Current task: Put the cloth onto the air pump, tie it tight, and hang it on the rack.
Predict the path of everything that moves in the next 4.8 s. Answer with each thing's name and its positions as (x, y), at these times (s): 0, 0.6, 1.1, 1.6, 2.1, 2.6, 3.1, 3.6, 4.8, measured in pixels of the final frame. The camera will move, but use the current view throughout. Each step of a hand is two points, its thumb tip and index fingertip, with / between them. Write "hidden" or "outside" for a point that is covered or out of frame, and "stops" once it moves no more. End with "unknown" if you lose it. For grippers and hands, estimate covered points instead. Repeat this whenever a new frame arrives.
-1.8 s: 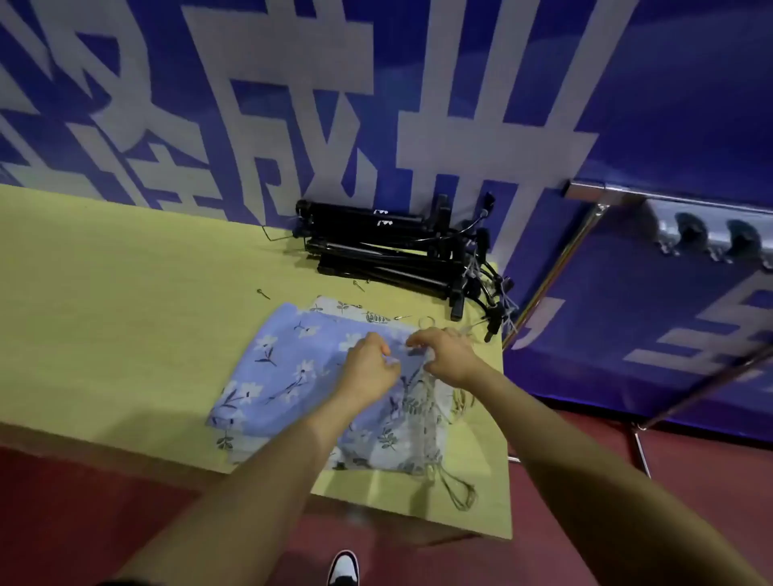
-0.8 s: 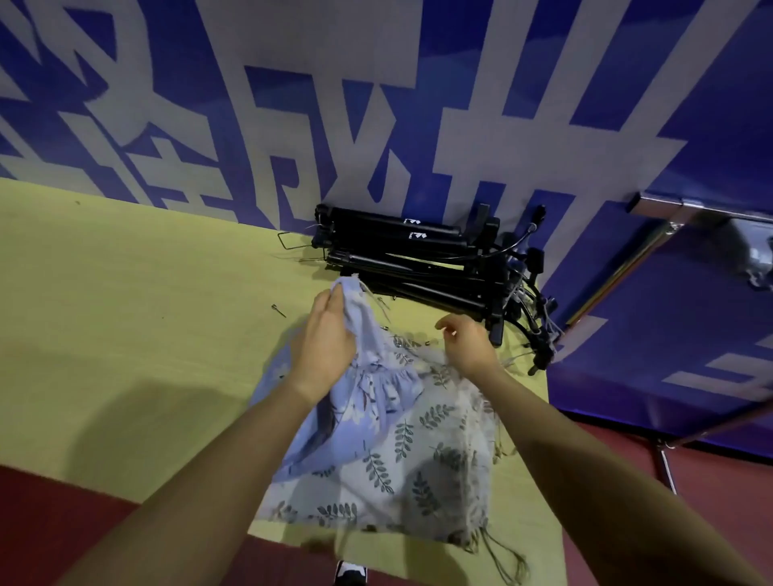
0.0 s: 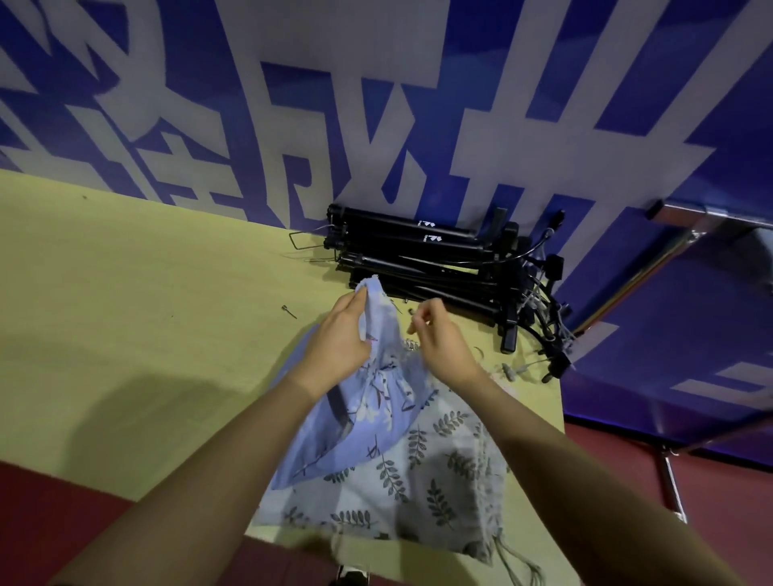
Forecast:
blue floral drawstring bag: (360, 399) (361, 413) (350, 353) (326, 349) (329, 360) (356, 366) (352, 368) (337, 375) (357, 375)
black hand air pump: (408, 224) (408, 224) (408, 224) (409, 228) (419, 201) (443, 164) (444, 191) (436, 279) (448, 240)
left hand: (363, 339)/(360, 282) (344, 364)/(316, 294) (343, 272)/(313, 222) (331, 260)/(315, 212) (343, 269)/(327, 218) (362, 289)/(341, 229) (366, 298)/(344, 234) (348, 312)/(311, 251) (390, 290)/(378, 273)
right hand: (413, 318)/(414, 324) (386, 370)/(380, 365) (413, 260)/(409, 243) (422, 250)/(421, 228) (424, 219)/(429, 182) (456, 197)/(459, 150) (472, 218)/(458, 181) (430, 306)/(433, 279) (419, 262)/(399, 236)

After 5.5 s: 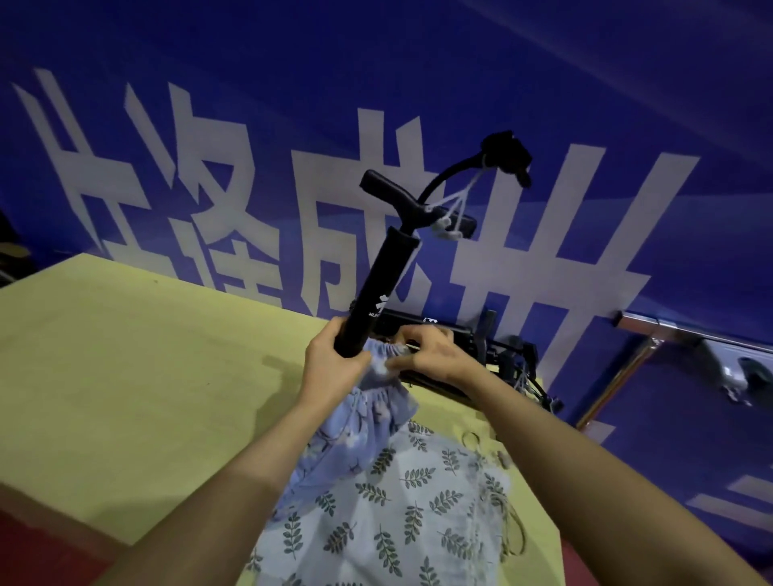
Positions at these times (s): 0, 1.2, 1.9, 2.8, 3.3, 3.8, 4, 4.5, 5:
blue floral drawstring bag: (356, 423) (373, 444) (341, 459) (366, 393) (391, 385) (382, 385) (404, 377) (627, 438) (730, 550)
black hand air pump: (379, 294) (387, 320) (374, 348) (396, 355) (416, 343) (424, 333) (449, 321) (708, 385) outside
left hand: (366, 352)/(360, 339) (389, 341)/(367, 331) (371, 274)/(363, 273) (397, 316)/(386, 289) (427, 283)/(426, 293) (470, 276)/(432, 304) (489, 241)/(467, 289) (763, 202)/(759, 229) outside
right hand: (383, 363)/(397, 358) (444, 272)/(440, 283) (409, 287)/(398, 282) (406, 167)/(420, 202) (428, 165)/(442, 205) (517, 144)/(513, 190) (577, 119)/(566, 179) outside outside

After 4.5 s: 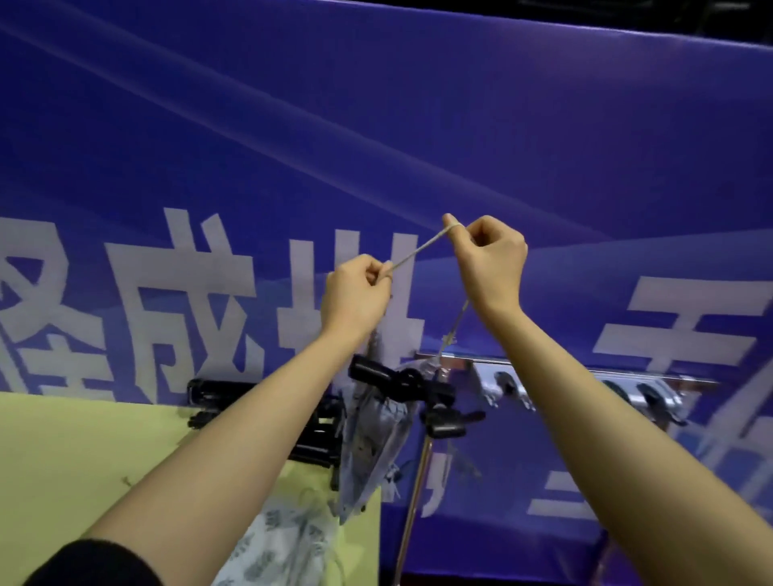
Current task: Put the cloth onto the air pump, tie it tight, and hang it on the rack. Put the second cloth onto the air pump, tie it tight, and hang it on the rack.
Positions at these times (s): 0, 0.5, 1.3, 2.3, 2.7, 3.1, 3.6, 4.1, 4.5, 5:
blue floral drawstring bag: (372, 447) (490, 530) (473, 498) (447, 507) stops
black hand air pump: (393, 389) (501, 478) (474, 489) stops
white leaf-print drawstring bag: (275, 550) (275, 550) (275, 550) (275, 550) (275, 550) outside outside outside outside outside
left hand: (390, 263)/(392, 280) (494, 361)/(491, 364) (478, 412)/(480, 412) (286, 522)/(289, 515) (279, 579)/(269, 564) outside/(272, 584) (256, 534)/(251, 538) (166, 516)/(186, 490) (162, 494)/(177, 478) (175, 491)/(191, 461)
right hand: (451, 214)/(471, 253) (512, 353)/(529, 365) (504, 413)/(501, 423) (336, 507)/(323, 507) (291, 551)/(282, 544) (298, 546)/(291, 549) (269, 517)/(269, 520) (250, 469)/(249, 472) (257, 502)/(249, 500) (264, 494)/(266, 500)

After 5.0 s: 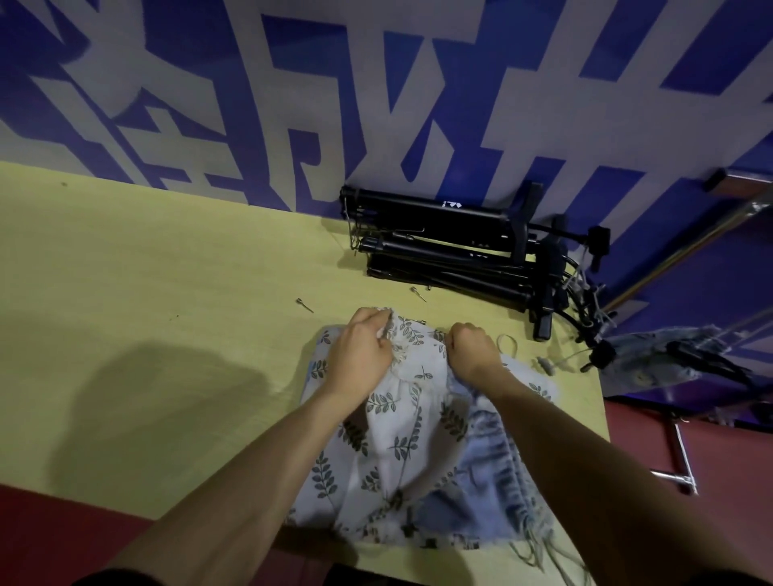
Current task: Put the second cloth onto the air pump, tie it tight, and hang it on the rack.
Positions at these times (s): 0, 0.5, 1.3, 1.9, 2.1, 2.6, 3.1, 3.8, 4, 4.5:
white leaf-print drawstring bag: (386, 429) (389, 416) (371, 383) (369, 393) (376, 393) (396, 395) (391, 397) (372, 386) (368, 386) (371, 378)
left hand: (381, 337)/(386, 302) (405, 361)/(415, 288) (375, 342)/(375, 248) (383, 339)/(367, 251) (390, 338)/(374, 252) (424, 331)/(415, 259) (426, 354)/(418, 274) (364, 312)/(399, 245) (343, 298)/(379, 240) (337, 301)/(378, 272)
right hand: (458, 337)/(455, 340) (445, 316)/(445, 321) (423, 299)/(421, 307) (429, 311)/(421, 318) (452, 296)/(447, 283) (479, 288)/(458, 294) (500, 258)/(496, 264) (408, 283)/(400, 281) (398, 280)/(395, 271) (419, 299)/(412, 291)

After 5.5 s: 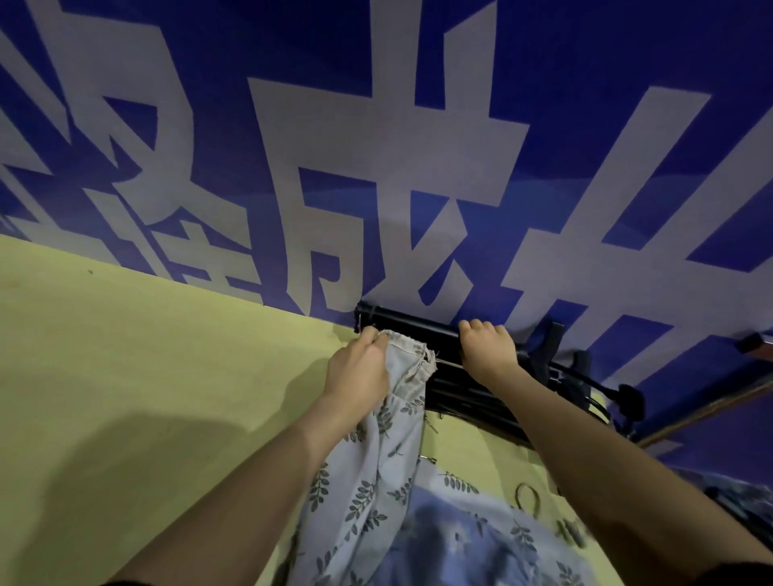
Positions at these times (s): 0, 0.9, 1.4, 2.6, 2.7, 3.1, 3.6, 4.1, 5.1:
white leaf-print drawstring bag: (368, 465) (365, 494) (356, 559) (388, 519) (400, 528) (396, 528) (421, 545) (416, 538) outside
black hand air pump: (447, 340) (496, 305) (465, 424) (492, 353) (480, 318) (415, 357) (406, 383) (411, 402) (399, 439)
left hand: (367, 359)/(382, 325) (382, 412)/(371, 339) (374, 434)/(390, 375) (452, 396)/(429, 377) (448, 393)/(426, 384) (406, 435)/(394, 389) (422, 431)/(397, 392) (422, 445)/(403, 405) (414, 442)/(456, 400)
right hand: (467, 347)/(464, 328) (502, 383)/(511, 348) (504, 513)/(478, 448) (529, 414)/(518, 369) (491, 421)/(505, 394) (469, 440)/(473, 448) (488, 406)/(487, 381) (536, 354)/(522, 359) (473, 316)/(488, 308)

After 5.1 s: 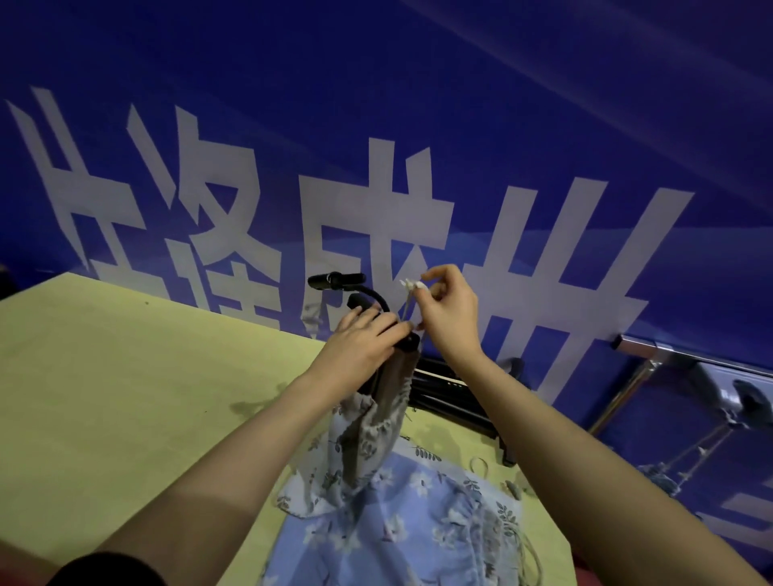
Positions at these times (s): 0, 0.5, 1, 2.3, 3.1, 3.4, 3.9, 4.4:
white leaf-print drawstring bag: (362, 435) (375, 425) (372, 424) (399, 370) (540, 474) outside outside outside
black hand air pump: (377, 356) (390, 359) (380, 330) (376, 288) (509, 325) (688, 462) outside outside
left hand: (385, 356)/(407, 329) (399, 343)/(418, 319) (429, 318)/(409, 293) (423, 258)/(404, 274) (549, 274)/(512, 278) (653, 369)/(620, 366) outside outside
right hand: (413, 282)/(420, 279) (423, 243)/(435, 262) (413, 234)/(429, 268) (436, 147)/(470, 187) (679, 167)/(700, 232) outside outside outside

